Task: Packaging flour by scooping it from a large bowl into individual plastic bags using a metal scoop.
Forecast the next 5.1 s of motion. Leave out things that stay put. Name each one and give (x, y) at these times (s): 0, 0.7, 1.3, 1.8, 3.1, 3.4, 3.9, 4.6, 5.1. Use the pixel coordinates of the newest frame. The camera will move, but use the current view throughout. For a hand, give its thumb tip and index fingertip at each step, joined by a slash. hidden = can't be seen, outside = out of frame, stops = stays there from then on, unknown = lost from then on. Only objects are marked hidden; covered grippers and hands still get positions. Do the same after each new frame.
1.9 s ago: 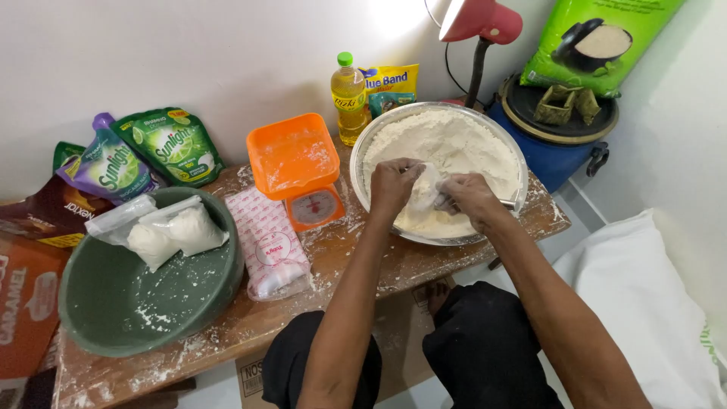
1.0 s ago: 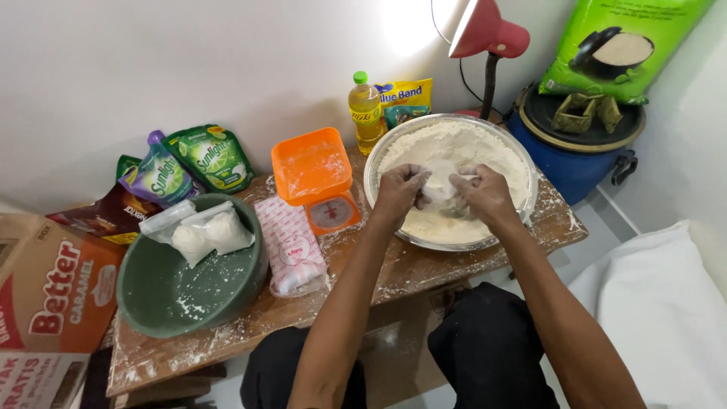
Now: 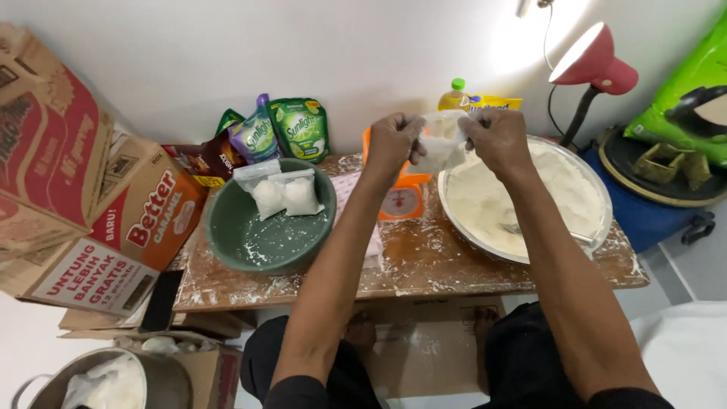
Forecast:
clear plastic bag of flour: (441, 142) (394, 147) (393, 148) (392, 145) (392, 145) (392, 145) (392, 145) (394, 144) (397, 133)
left hand: (422, 119)/(423, 125) (379, 127)/(380, 131) (374, 126)/(368, 131) (360, 170)/(366, 174) (366, 216)/(370, 213) (387, 186)/(389, 185) (375, 132)/(368, 132) (384, 133)/(378, 135) (382, 126)/(382, 130)
right hand: (465, 120)/(465, 133) (409, 127)/(410, 135) (409, 133)/(413, 146) (449, 174)/(446, 182) (459, 208)/(454, 213) (430, 189)/(428, 192) (414, 133)/(414, 137) (405, 135)/(416, 151) (411, 128)/(421, 145)

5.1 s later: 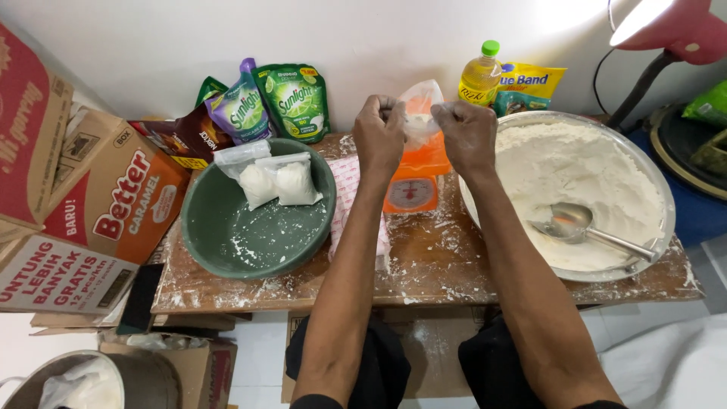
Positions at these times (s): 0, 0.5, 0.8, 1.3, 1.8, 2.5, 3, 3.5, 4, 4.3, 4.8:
clear plastic bag of flour: (419, 115) (468, 122) (511, 150) (548, 201) (543, 211) (543, 208) (555, 206) (553, 207) (555, 209) (556, 210) (550, 206)
metal scoop: (576, 224) (576, 224) (576, 224) (576, 224) (576, 224) (609, 223) (662, 179) (629, 170) (651, 181) (653, 200) (619, 220)
left hand: (401, 105)/(401, 111) (447, 103)/(446, 110) (488, 134)/(482, 131) (554, 165)/(545, 166) (545, 178)/(540, 184) (542, 175)/(538, 178) (557, 173)/(550, 175) (556, 174)/(550, 177) (556, 180)/(550, 183) (558, 183)/(553, 186) (560, 183)/(556, 184)
right hand: (437, 107)/(448, 130) (493, 101)/(494, 122) (531, 126)/(529, 139) (569, 172)/(573, 189) (599, 217)/(615, 220) (641, 247)/(643, 252) (687, 209)/(682, 212) (645, 199)/(647, 203) (679, 206)/(676, 213) (693, 227)/(689, 222) (663, 248)/(661, 243)

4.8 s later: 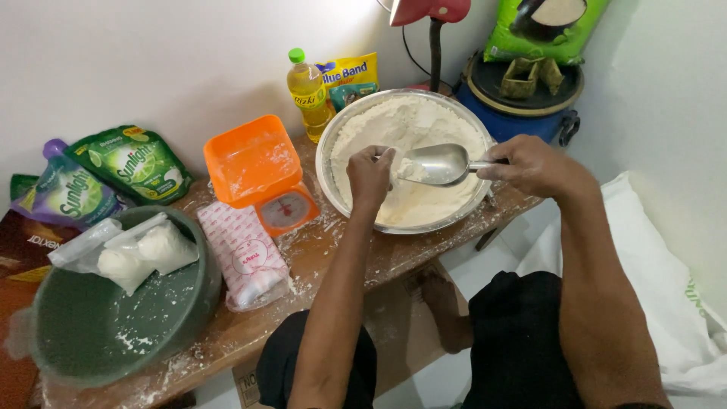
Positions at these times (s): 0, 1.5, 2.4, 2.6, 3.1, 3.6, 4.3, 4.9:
clear plastic bag of flour: (394, 174) (402, 177) (405, 183) (408, 183) (401, 183) (393, 166) (339, 132) (247, 145)
metal scoop: (442, 165) (457, 149) (435, 182) stops
left hand: (392, 152)/(393, 153) (393, 153)/(394, 153) (401, 155)/(402, 153) (403, 155)/(404, 153) (398, 154)/(390, 152) (376, 161)/(371, 159) (310, 123)/(313, 122) (211, 139)/(214, 138)
right hand: (478, 175)/(479, 170) (488, 162)/(499, 165) (461, 187)/(466, 186) (439, 170)/(454, 158) (412, 162)/(417, 178) (415, 146)/(413, 161) (362, 111)/(368, 137) (271, 125)/(284, 143)

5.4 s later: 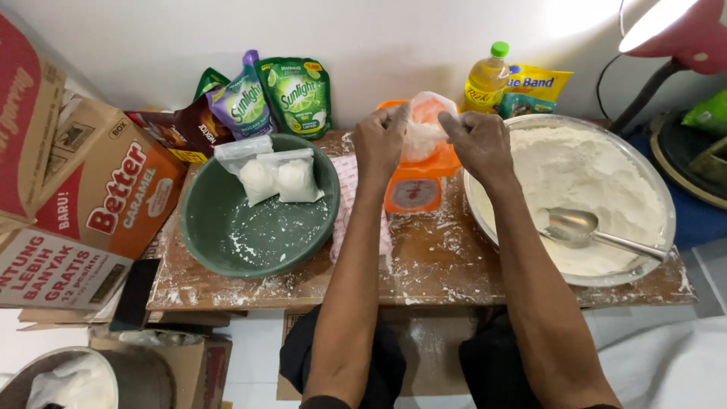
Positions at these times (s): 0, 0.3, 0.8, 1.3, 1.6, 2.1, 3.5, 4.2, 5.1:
clear plastic bag of flour: (424, 128) (426, 131) (426, 131) (426, 131) (426, 131) (426, 131) (431, 111) (518, 149) (548, 209)
left hand: (410, 106)/(407, 123) (374, 126)/(377, 142) (372, 198)/(375, 208) (367, 209)/(370, 215) (373, 206)/(374, 212) (373, 207)/(373, 210) (417, 100)/(410, 110) (511, 125)/(481, 147) (554, 178)/(551, 178)
right hand: (441, 117)/(454, 142) (470, 131)/(481, 153) (496, 208)/(495, 217) (505, 216)/(499, 220) (504, 214)/(500, 215) (496, 214)/(493, 212) (449, 106)/(463, 133) (543, 125)/(567, 162) (555, 208)/(562, 190)

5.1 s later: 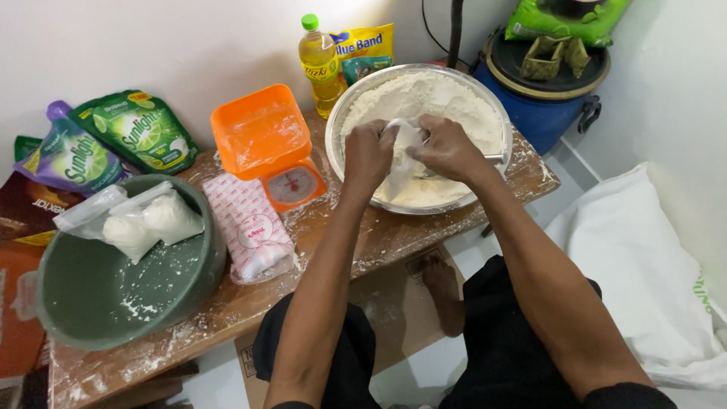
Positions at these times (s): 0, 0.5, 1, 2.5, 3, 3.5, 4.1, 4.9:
clear plastic bag of flour: (401, 157) (399, 157) (398, 162) (410, 156) (410, 156) (407, 153) (405, 164) (409, 171)
metal scoop: (432, 170) (439, 164) (453, 157) (477, 142) (442, 154) (440, 145) (448, 162) (438, 167)
left hand: (393, 127)/(395, 127) (394, 128)/(395, 128) (390, 131)/(392, 136) (405, 127)/(402, 144) (412, 133)/(413, 140) (403, 130)/(407, 139) (401, 128)/(402, 135) (417, 132)/(417, 136)
right hand: (403, 153)/(407, 135) (457, 167)/(463, 164) (483, 166)/(478, 173) (505, 157)/(522, 167) (482, 154)/(484, 166) (489, 146)/(489, 163) (474, 170)/(480, 169) (417, 155)/(427, 156)

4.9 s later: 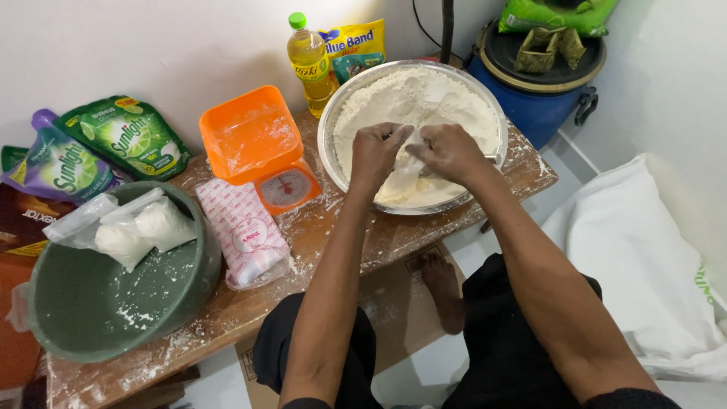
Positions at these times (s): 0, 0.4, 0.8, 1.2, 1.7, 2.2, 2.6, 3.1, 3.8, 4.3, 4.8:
clear plastic bag of flour: (402, 168) (403, 154) (396, 137) (358, 120) (274, 101) (243, 121) (242, 121) (238, 124) stops
left hand: (409, 128)/(409, 132) (396, 131)/(386, 124) (374, 124)/(371, 124) (331, 102)/(329, 98) (227, 90)/(224, 77) (212, 113)/(205, 106) (201, 106)/(200, 111) (193, 137)/(199, 142) (196, 178)/(201, 176) (195, 174)/(201, 172) (196, 138)/(201, 136)
right hand: (410, 152)/(420, 152) (411, 134)/(415, 151) (411, 113)/(409, 133) (379, 91)/(379, 116) (300, 67)/(315, 91) (259, 98)/(275, 116) (250, 102)/(275, 117) (277, 117)/(292, 127) (312, 147)/(319, 154) (297, 141)/(306, 146) (271, 115)/(278, 119)

